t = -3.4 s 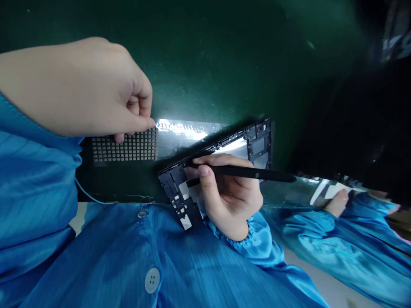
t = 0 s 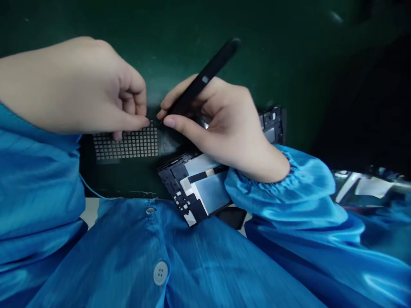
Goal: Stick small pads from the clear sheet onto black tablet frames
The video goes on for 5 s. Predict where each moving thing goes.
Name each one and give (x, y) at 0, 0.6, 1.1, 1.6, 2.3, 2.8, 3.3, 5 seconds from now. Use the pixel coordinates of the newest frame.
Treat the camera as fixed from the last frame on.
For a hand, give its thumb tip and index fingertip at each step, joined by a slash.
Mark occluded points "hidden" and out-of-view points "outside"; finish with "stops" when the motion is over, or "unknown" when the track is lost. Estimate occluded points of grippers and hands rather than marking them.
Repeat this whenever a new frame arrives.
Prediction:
black tweezers: (200, 80) (262, 67) (323, 134) (228, 79) (307, 71) (330, 122) (240, 83) (341, 186)
right hand: (164, 126)/(168, 115) (206, 103)/(214, 93) (265, 126)/(274, 119) (174, 128)/(178, 117) (243, 91)/(245, 92) (271, 119)/(275, 116) (178, 132)/(176, 124) (291, 177)/(295, 175)

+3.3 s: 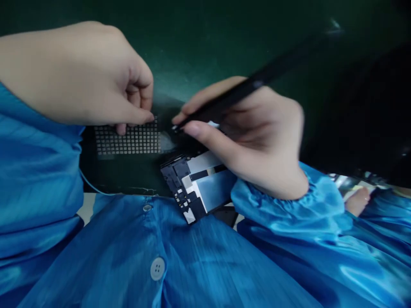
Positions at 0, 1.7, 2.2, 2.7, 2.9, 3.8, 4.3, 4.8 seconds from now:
black tweezers: (254, 82) (331, 188) hidden hidden hidden hidden (409, 225) (195, 109)
black tablet frame: (217, 170) hidden (232, 176) outside outside outside stops
black tablet frame: hidden hidden hidden hidden hidden (244, 90) (226, 197) (212, 178)
right hand: (186, 129)/(185, 121) (286, 178)/(289, 176) (228, 231)/(235, 215) outside outside unknown

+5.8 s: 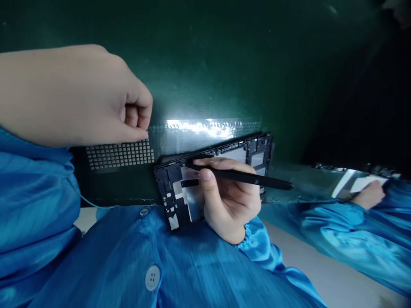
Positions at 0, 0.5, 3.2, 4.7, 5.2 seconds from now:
black tweezers: (243, 177) (192, 125) (314, 165) (326, 165) (190, 142)
right hand: (200, 174)/(211, 165) (162, 151)/(162, 144) (248, 153)/(263, 143) (260, 151)/(274, 142) (158, 163)/(152, 159)

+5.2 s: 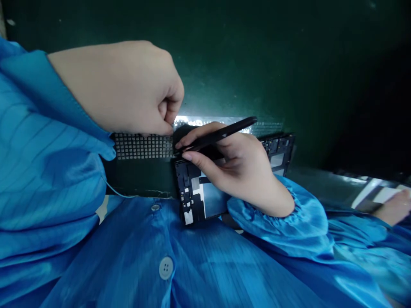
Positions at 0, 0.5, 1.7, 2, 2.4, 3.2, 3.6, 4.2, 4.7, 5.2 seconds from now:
black tweezers: (218, 135) (357, 196) hidden hidden hidden hidden (213, 86) (299, 108) (269, 187) (221, 88)
black tablet frame: (230, 180) (240, 176) (313, 171) outside hidden hidden hidden hidden hidden hidden
black tablet frame: hidden hidden outside outside outside (243, 188) (230, 186) stops
left hand: (162, 125)/(149, 119) (233, 178)/(211, 140) (303, 172)/(284, 116) outside (271, 155)/(239, 142) (247, 174)/(226, 162) (156, 121)/(156, 127) (160, 123)/(151, 120) (160, 116)/(145, 111) (160, 120)/(152, 115)
right hand: (182, 155)/(177, 151) (329, 189)/(325, 188) (333, 221)/(374, 200) unknown

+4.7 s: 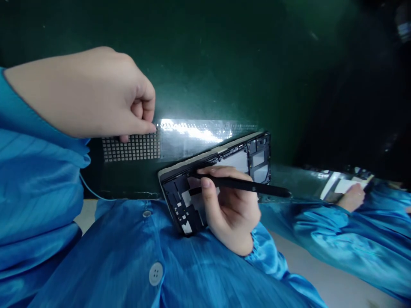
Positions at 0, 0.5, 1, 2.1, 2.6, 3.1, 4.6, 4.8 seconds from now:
black tweezers: (243, 185) (195, 97) (277, 135) (194, 97) (306, 154) (297, 123) (317, 150) (273, 108)
left hand: (145, 122)/(131, 117) (145, 125)/(138, 120) (130, 100)/(135, 133) (145, 123)/(136, 120) unknown
right hand: (206, 182)/(213, 172) (155, 122)/(164, 113) (223, 142)/(227, 135) (154, 129)/(162, 117) (274, 151)/(276, 149) (219, 145)/(225, 135) (268, 147)/(273, 141) (212, 138)/(211, 128)

